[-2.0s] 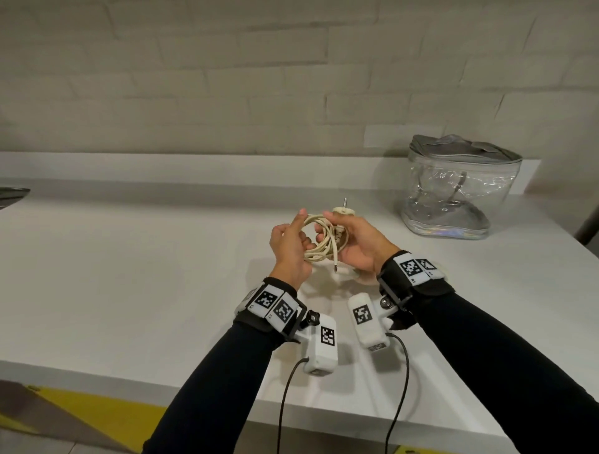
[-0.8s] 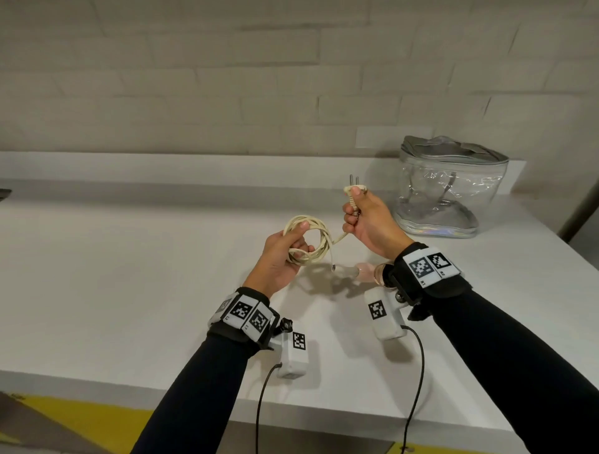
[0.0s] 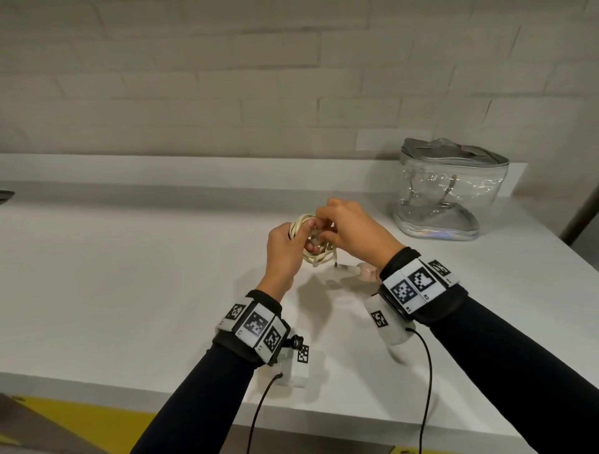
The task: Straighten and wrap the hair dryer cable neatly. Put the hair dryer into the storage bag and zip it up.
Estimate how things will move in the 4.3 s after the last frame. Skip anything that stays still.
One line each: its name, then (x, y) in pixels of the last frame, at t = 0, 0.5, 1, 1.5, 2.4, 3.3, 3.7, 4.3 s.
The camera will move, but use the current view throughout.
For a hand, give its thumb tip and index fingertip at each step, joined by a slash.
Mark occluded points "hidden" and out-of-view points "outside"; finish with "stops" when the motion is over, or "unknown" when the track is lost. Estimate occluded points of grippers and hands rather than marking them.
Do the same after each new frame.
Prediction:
cream coiled power cord with plug: (314, 241) (314, 249) (316, 258) (312, 251) (304, 273) (299, 282) stops
left hand: (311, 218)/(312, 232) (323, 220)/(321, 237) (312, 219)/(320, 248) (304, 222)/(307, 231) (340, 312)/(324, 260) unknown
right hand: (324, 232)/(323, 231) (313, 242)/(306, 234) (318, 246)/(303, 226) (328, 222)/(333, 203) (350, 249)/(355, 235) unknown

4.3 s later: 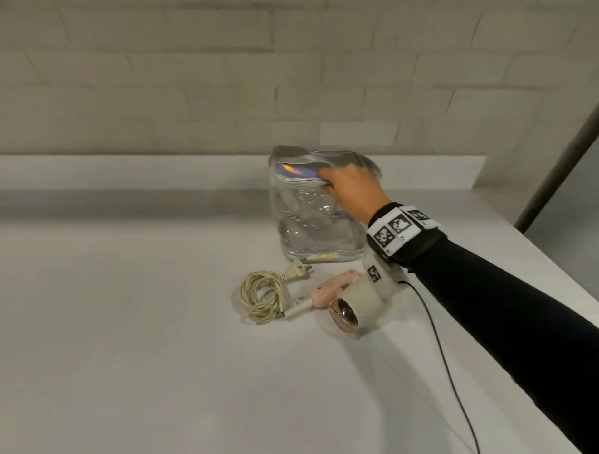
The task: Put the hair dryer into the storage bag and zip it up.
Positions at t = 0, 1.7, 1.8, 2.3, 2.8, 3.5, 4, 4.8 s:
cream coiled power cord with plug: (264, 296) (264, 296) (264, 296) (264, 294) (260, 249) (302, 266) (223, 228) (276, 207)
white and pink hair dryer: (354, 300) (354, 300) (354, 300) (354, 300) (347, 296) (356, 301) (302, 200) (316, 211)

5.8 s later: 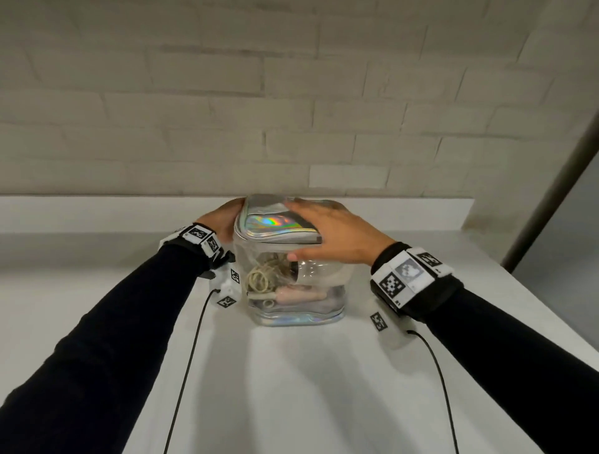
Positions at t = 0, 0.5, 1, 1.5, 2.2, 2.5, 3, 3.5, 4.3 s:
clear storage bag with silver zip lid: (295, 262) (292, 266) (289, 274) (293, 273) (295, 271) (295, 271) (300, 274) (295, 274) (300, 272)
left hand: (263, 203)/(278, 212) (214, 214)/(225, 219) (218, 254)/(233, 255) (255, 264)/(250, 277) (259, 266)/(271, 215) (255, 258)/(272, 211) (270, 268)/(275, 207) (297, 288)/(312, 219) (308, 258)/(320, 231)
right hand: (290, 253)/(287, 201) (284, 256)/(286, 221) (274, 261)/(281, 218) (278, 247)/(272, 219) (241, 270)/(243, 274) (247, 257)/(244, 262) (338, 244)/(335, 262) (332, 246)/(328, 261) (371, 224)/(379, 239)

